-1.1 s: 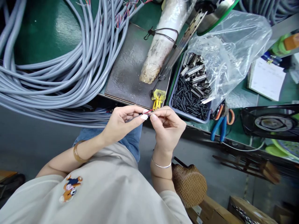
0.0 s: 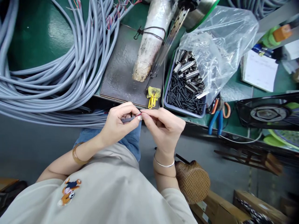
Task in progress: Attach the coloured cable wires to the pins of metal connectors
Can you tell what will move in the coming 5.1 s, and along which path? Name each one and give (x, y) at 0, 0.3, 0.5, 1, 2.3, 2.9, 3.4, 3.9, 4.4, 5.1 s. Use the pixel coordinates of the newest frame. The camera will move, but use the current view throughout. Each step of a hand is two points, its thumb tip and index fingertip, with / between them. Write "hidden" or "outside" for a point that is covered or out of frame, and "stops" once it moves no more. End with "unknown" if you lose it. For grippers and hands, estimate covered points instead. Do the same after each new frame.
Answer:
grey cable with coloured wires: (136, 116) (143, 117) (179, 151) (121, 110) (135, 108) (137, 104) (139, 97) (140, 95) stops
metal multi-pin connector: hidden hidden hidden hidden (208, 81) (159, 101) (148, 95) (149, 93) stops
thin silver solder wire: hidden (186, 104) hidden hidden hidden (164, 83) (158, 82) stops
left hand: (142, 116)/(139, 120) (147, 119)/(150, 124) (166, 148)/(165, 159) (126, 104)/(117, 109) (140, 111)/(133, 112) (143, 105)/(137, 107) (145, 99)/(139, 101) stops
right hand: (143, 114)/(138, 113) (201, 124)/(207, 110) (173, 123)/(176, 121) (205, 100)/(200, 101) (212, 83)/(214, 87) (162, 108)/(165, 110) (151, 103)/(151, 108) stops

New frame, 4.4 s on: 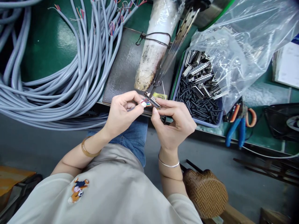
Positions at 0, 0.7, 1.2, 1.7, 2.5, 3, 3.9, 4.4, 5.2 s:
thin silver solder wire: (164, 88) (164, 88) (164, 89) (163, 90) (170, 92) (168, 88) (166, 86) (165, 86) (163, 89)
right hand: (154, 108)/(155, 115) (154, 110)/(154, 116) (155, 109)/(155, 116) (152, 108)/(153, 114) (175, 115)/(177, 111) (154, 115)/(155, 116) (153, 108)/(154, 112) (153, 109)/(154, 112) (149, 108)/(151, 112)

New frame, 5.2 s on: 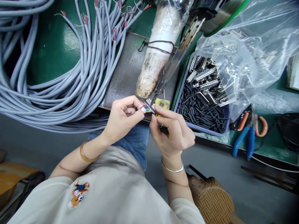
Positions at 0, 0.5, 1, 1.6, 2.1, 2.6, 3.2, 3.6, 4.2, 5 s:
grey cable with coloured wires: (142, 109) (142, 116) (141, 114) (142, 107) (142, 110) (142, 110) (143, 109) (143, 107) (144, 111) (143, 106)
metal multi-pin connector: (150, 107) (150, 114) (148, 110) (151, 105) (150, 107) (148, 107) (149, 106) (150, 104) (150, 107) (149, 104)
thin silver solder wire: (164, 96) (173, 97) (164, 95) (164, 95) (164, 94) hidden hidden hidden (166, 94) hidden
left hand: (147, 113)/(141, 115) (146, 120)/(140, 119) (145, 116)/(140, 118) (148, 111)/(141, 113) (148, 113)/(141, 115) (151, 114)/(141, 115) (150, 113)/(142, 112) (150, 109)/(142, 110) (150, 113)/(142, 113) (151, 110)/(141, 109)
right hand: (150, 115)/(152, 120) (168, 128)/(174, 124) (152, 121)/(153, 126) (154, 115)/(154, 119) (154, 117)/(155, 121) (152, 117)/(152, 120) (155, 115)/(155, 118) (154, 114)/(155, 117) (155, 117)/(157, 121) (153, 113)/(154, 116)

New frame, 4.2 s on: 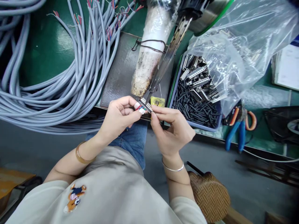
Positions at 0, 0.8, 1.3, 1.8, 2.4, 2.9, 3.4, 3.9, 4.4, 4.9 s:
grey cable with coloured wires: (140, 109) (139, 104) (139, 105) (139, 110) (137, 103) (138, 102) (138, 108) (139, 120) (134, 120) (134, 120)
metal multi-pin connector: (146, 105) (145, 102) (144, 103) (146, 107) (144, 102) (145, 102) (145, 105) (147, 117) (147, 120) (142, 115)
thin silver solder wire: (161, 92) hidden hidden (164, 95) hidden hidden hidden (175, 86) (167, 94) (182, 114)
left hand: (146, 111)/(138, 112) (147, 108)/(137, 108) (147, 109)/(137, 108) (149, 114)/(137, 112) (147, 105)/(137, 107) (149, 104)/(136, 106) (146, 110)/(139, 111) (147, 122)/(143, 124) (139, 122)/(135, 120) (139, 124)/(133, 124)
right hand: (151, 114)/(153, 118) (148, 111)/(149, 114) (147, 112)/(147, 116) (165, 121)/(173, 115) (149, 112)/(151, 117) (148, 111)/(150, 116) (148, 115)/(150, 119) (165, 118)/(167, 119) (148, 127)/(148, 133) (202, 142)/(225, 148)

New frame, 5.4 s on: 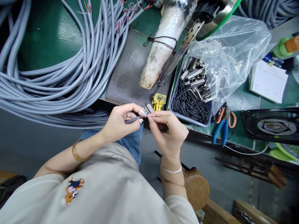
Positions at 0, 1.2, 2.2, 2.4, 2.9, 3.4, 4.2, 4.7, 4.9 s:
grey cable with coloured wires: (136, 118) (139, 103) (142, 100) (141, 101) (141, 100) (140, 119) (130, 125) (135, 124) (136, 125)
metal multi-pin connector: (149, 109) (150, 96) (153, 96) (153, 96) (153, 94) (155, 116) (141, 123) (153, 122) (154, 122)
thin silver solder wire: hidden hidden (167, 86) (169, 86) (179, 92) (189, 99) (170, 95) (171, 103) (169, 102)
left hand: (143, 124)/(144, 117) (148, 102)/(144, 105) (152, 99)/(148, 104) (153, 100)/(146, 103) (150, 100)/(146, 102) (148, 121)/(146, 123) (135, 129)/(131, 128) (139, 127)/(138, 123) (141, 130)/(140, 125)
right hand: (149, 118)/(150, 122) (153, 107)/(153, 110) (154, 105)/(155, 106) (154, 105)/(155, 109) (153, 104)/(154, 105) (181, 143)/(178, 150) (145, 124)/(147, 127) (150, 125)/(153, 131) (162, 124)/(163, 129)

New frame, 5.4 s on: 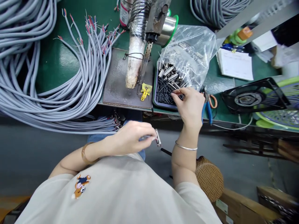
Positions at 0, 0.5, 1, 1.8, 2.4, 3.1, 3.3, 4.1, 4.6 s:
grey cable with coloured wires: (147, 137) (133, 111) (135, 115) (133, 118) (133, 118) (129, 119) (130, 116) (127, 114) (126, 117)
metal multi-pin connector: (158, 138) (142, 113) (143, 116) (142, 119) (142, 120) (142, 115) (143, 110) (141, 106) (137, 108)
thin silver solder wire: (153, 88) (158, 83) (146, 91) (144, 92) (145, 92) (148, 91) (146, 89) (144, 90) (147, 91)
small black sleeve: hidden (167, 96) (140, 110) (137, 113) (138, 113) hidden hidden hidden hidden
left hand: (150, 135)/(153, 141) (141, 113)/(134, 114) (141, 117)/(136, 118) (137, 119)/(134, 122) (137, 119)/(134, 122) (131, 116)/(127, 115) (133, 115)/(129, 115) (130, 113)/(126, 118) (132, 117)/(134, 117)
right hand: (173, 94)/(172, 96) (166, 98)/(165, 98) (141, 109)/(142, 112) (137, 110)/(142, 116) (136, 108)/(141, 115) (138, 109)/(137, 106) (139, 112)/(136, 102) (133, 115)/(135, 114) (136, 114)/(138, 120)

